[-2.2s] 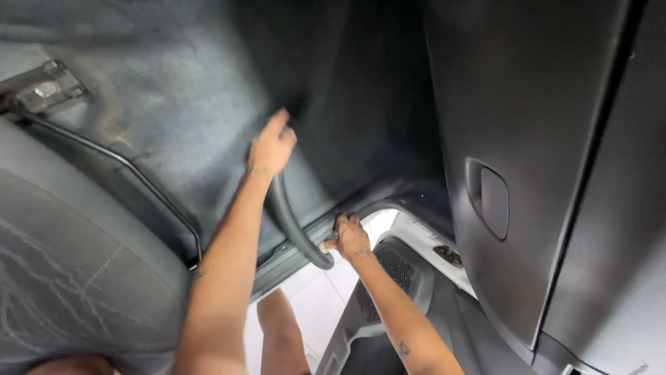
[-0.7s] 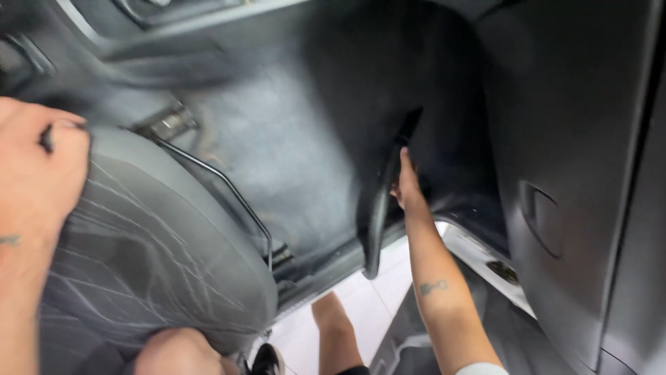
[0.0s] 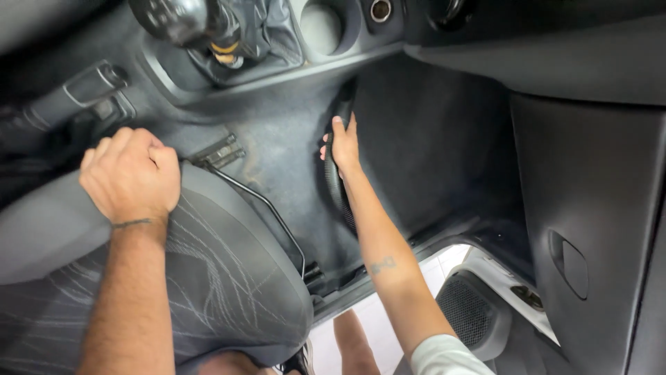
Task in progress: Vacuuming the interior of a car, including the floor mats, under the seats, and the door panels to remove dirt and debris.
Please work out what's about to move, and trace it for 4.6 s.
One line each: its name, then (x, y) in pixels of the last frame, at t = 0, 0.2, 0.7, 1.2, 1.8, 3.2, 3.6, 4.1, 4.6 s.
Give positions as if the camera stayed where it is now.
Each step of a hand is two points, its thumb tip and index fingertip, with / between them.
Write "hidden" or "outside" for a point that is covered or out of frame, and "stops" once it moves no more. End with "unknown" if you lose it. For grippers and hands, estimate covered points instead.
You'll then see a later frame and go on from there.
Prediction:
black vacuum hose with crevice nozzle: (343, 110) (338, 111) (355, 105) (304, 124) (289, 167) (315, 218) (358, 232) (321, 257) (310, 240)
left hand: (150, 152)/(156, 154) (152, 150)/(158, 153) (152, 155)/(162, 156) (154, 147)/(151, 159) (156, 144)/(154, 154) (151, 143)/(147, 145) (147, 141)/(144, 142) (148, 138)/(145, 136) (140, 134)/(140, 135)
right hand: (338, 119)/(347, 108) (333, 120)/(342, 109) (348, 112)/(363, 103) (298, 134)/(308, 130) (292, 182)/(293, 157) (324, 223)/(320, 209) (363, 239)/(362, 225) (325, 266)/(315, 251) (313, 250)/(305, 234)

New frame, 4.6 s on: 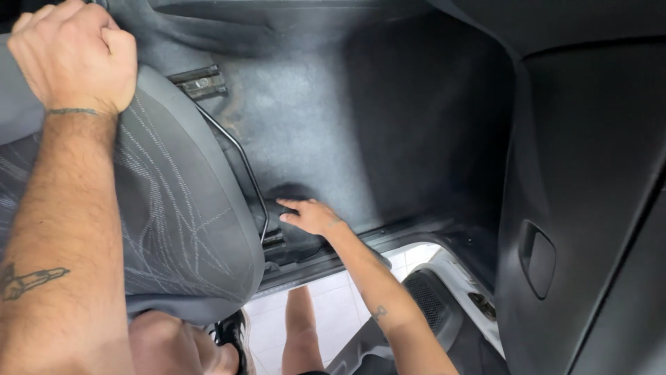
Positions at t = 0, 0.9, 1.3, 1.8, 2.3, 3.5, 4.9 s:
black vacuum hose with crevice nozzle: (281, 206) (244, 157) (248, 138) (256, 130) (253, 127) (256, 106) (221, 79)
left hand: (109, 39)/(109, 40) (101, 50)/(108, 57) (108, 52)/(111, 57) (109, 54)/(113, 60) (111, 51)/(114, 56) (113, 51)/(113, 58) (120, 45)/(119, 57)
right hand: (282, 216)/(278, 200) (249, 157)/(242, 146) (252, 147)/(246, 126) (265, 139)/(258, 120) (260, 136)/(257, 117) (259, 121)/(267, 99) (233, 85)/(231, 77)

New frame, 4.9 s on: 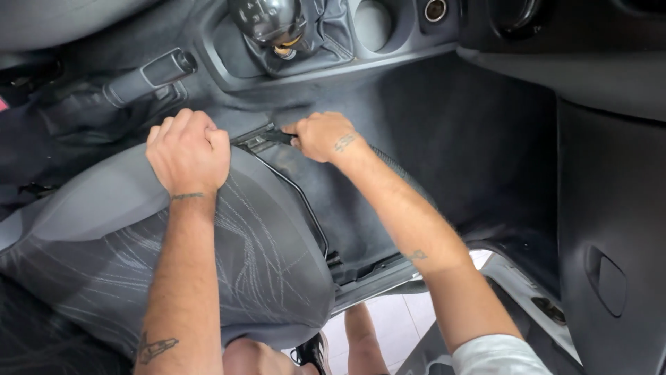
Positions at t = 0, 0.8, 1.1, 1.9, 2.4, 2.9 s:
black vacuum hose with crevice nozzle: (281, 136) (327, 136) (250, 135) (285, 129) (210, 112) (240, 132)
left hand: (208, 130)/(207, 138) (215, 135)/(212, 145) (214, 137)/(210, 147) (221, 135)/(214, 142) stops
right hand: (293, 140)/(288, 132) (345, 167)/(334, 129) (261, 145)/(248, 127) (287, 141)/(294, 116) (195, 92)/(202, 95) (229, 137)/(224, 128)

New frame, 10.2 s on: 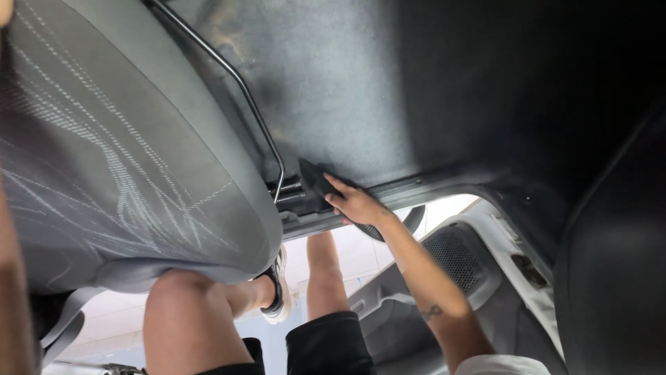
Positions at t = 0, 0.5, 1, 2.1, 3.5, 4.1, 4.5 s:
black vacuum hose with crevice nozzle: (321, 184) (354, 163) (402, 172) (423, 160) (389, 119) (332, 110) (363, 86)
right hand: (327, 199)/(326, 179) (358, 173)/(363, 152) (401, 184)/(411, 164) (416, 166)/(434, 159) (382, 131)/(405, 118) (333, 128)/(340, 100) (354, 105)/(369, 82)

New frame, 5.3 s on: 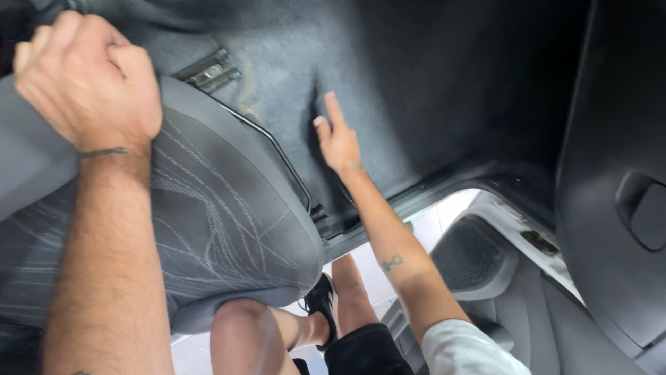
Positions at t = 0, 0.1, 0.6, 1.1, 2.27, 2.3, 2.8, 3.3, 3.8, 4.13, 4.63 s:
black vacuum hose with crevice nozzle: (321, 105) (287, 121) (271, 123) (260, 78) (277, 28) (273, 25) (281, 20) (296, 27) (293, 24) (280, 33) (330, 40)
left hand: (114, 54)/(118, 60) (115, 55)/(119, 56) (115, 52)/(122, 56) (111, 59)/(118, 65) (120, 54)/(123, 61) (118, 54)/(122, 61) (121, 56)/(124, 60) (119, 58)/(124, 65) (121, 56)/(123, 62) (132, 50)/(128, 64) (134, 59)/(132, 73)
right hand: (320, 119)/(330, 93) (293, 136)/(289, 108) (282, 136)/(270, 113) (268, 92)/(268, 60) (306, 64)/(289, 28) (302, 62)/(289, 25) (284, 46)/outside (307, 49)/(299, 7) (299, 51)/(297, 6) (294, 62)/(287, 24) (334, 49)/(339, 43)

